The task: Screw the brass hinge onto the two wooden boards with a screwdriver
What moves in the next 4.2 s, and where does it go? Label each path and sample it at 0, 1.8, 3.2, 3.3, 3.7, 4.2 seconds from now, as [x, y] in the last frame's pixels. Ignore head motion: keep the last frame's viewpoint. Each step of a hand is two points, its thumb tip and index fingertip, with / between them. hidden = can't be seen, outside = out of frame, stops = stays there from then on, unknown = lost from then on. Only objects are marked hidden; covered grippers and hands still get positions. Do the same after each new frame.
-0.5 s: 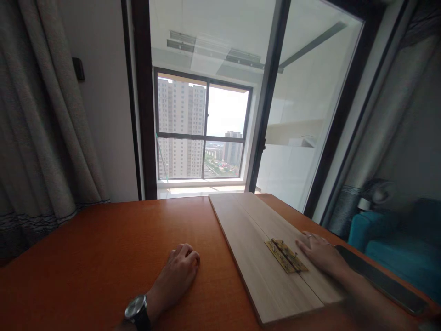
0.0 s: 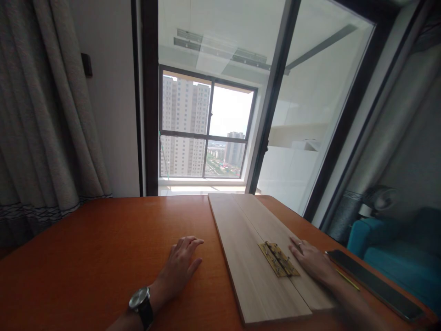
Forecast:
pair of wooden boards with brass hinge: [262, 243] [190, 254] stops
black smartphone: [369, 281] [305, 249] [288, 245] stops
left hand: [198, 261]/[205, 247] [177, 258]/[182, 245] stops
right hand: [292, 246]/[291, 239] [300, 247]/[300, 245] [308, 246]/[305, 241] stops

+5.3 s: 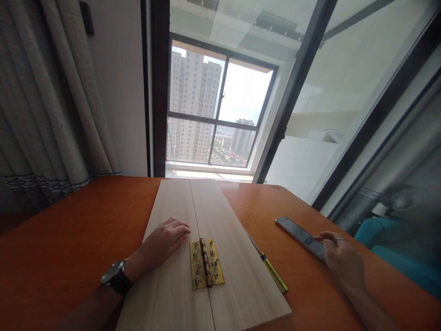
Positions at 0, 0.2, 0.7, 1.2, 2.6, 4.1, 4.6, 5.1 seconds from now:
left hand: [185, 234]/[190, 237] [188, 235]/[193, 238] [193, 242]/[196, 245] [192, 243]/[197, 246] [193, 243]/[196, 246] [196, 253]/[202, 249] [194, 251]/[202, 250] [196, 253]/[201, 254]
right hand: [325, 240]/[317, 238] [327, 240]/[320, 238] [308, 237]/[302, 229] [319, 237]/[313, 229] [297, 238]/[286, 228] [307, 244]/[300, 236] [315, 245]/[310, 236] [278, 252]/[272, 247]

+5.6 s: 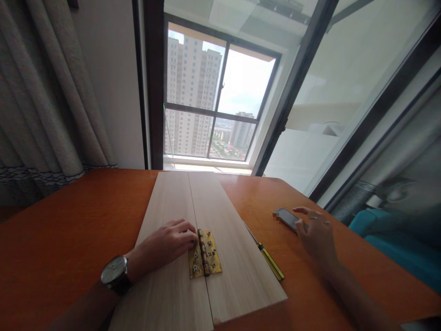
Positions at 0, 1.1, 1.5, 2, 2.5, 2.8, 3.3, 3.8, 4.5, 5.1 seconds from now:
black smartphone: [298, 226] [298, 226] [298, 226] [296, 224] [289, 219] [285, 220] [286, 220] [284, 223] stops
right hand: [298, 220]/[293, 212] [295, 228]/[293, 215] [295, 227]/[296, 213] [293, 226]/[306, 215] [289, 225]/[297, 206] [286, 226]/[291, 209] [286, 226]/[288, 211] [285, 229]/[285, 213] [286, 229]/[282, 215] [286, 229]/[291, 215]

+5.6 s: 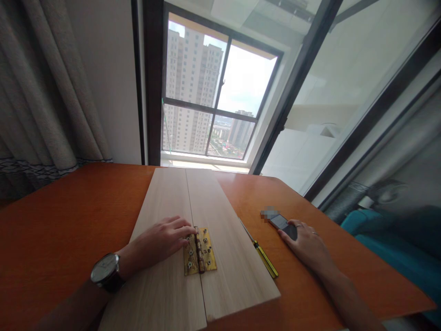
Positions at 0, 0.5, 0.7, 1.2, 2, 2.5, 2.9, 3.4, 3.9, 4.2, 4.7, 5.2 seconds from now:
black smartphone: [283, 225] [290, 225] [295, 229] stops
yellow and black screwdriver: [257, 246] [257, 246] [257, 246] [258, 248] [218, 196] [209, 208] [209, 213] [209, 214] [197, 214] stops
left hand: [185, 241]/[197, 237] [186, 240]/[195, 238] [186, 240]/[192, 241] [187, 241]/[189, 243] [185, 233]/[192, 233] [187, 233]/[189, 236] [188, 233]/[190, 235] [189, 235]/[191, 236] [191, 234]/[191, 234] [190, 235]/[191, 233] [192, 234]/[196, 231] [200, 224]/[197, 228]
right hand: [281, 229]/[288, 224] [286, 228]/[296, 218] [291, 224]/[301, 215] [261, 257]/[255, 248] [226, 182]/[221, 184] [218, 197]/[215, 190] [215, 205]/[211, 198] [212, 211]/[209, 202] [201, 210]/[193, 196] [195, 205]/[186, 201] [197, 204]/[196, 207] [196, 207]/[191, 206]

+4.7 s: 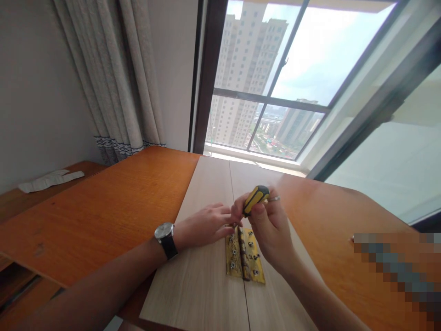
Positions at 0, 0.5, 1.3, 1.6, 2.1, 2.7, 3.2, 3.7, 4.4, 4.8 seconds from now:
left hand: [236, 232]/[240, 230] [249, 225]/[243, 228] [215, 202]/[217, 190] [217, 208]/[219, 195] [219, 205]/[223, 192] [244, 225]/[247, 232] [245, 231]/[238, 232] [247, 232]/[242, 234] [244, 232]/[242, 232] [244, 235]/[239, 235]
right hand: [257, 202]/[251, 205] [252, 205]/[244, 203] [241, 209]/[237, 202] [239, 214]/[234, 204] [247, 209]/[238, 195] [256, 206]/[245, 195] [241, 216]/[245, 212] [238, 224]/[239, 216] [239, 222]/[241, 215] [240, 220]/[242, 220]

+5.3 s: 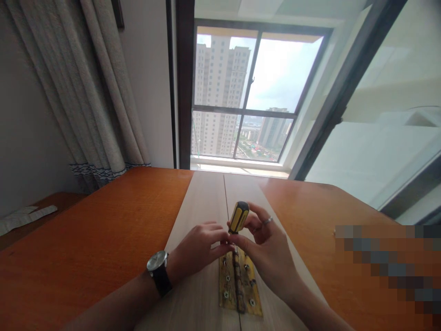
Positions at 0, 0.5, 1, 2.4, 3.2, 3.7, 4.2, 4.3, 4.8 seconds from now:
right hand: [229, 236]/[237, 207] [226, 235]/[232, 209] [230, 239]/[229, 214] [232, 234]/[226, 222] [227, 234]/[228, 223] [232, 234]/[231, 219] [232, 236]/[228, 219] [228, 238]/[229, 223] [238, 231]/[235, 216]

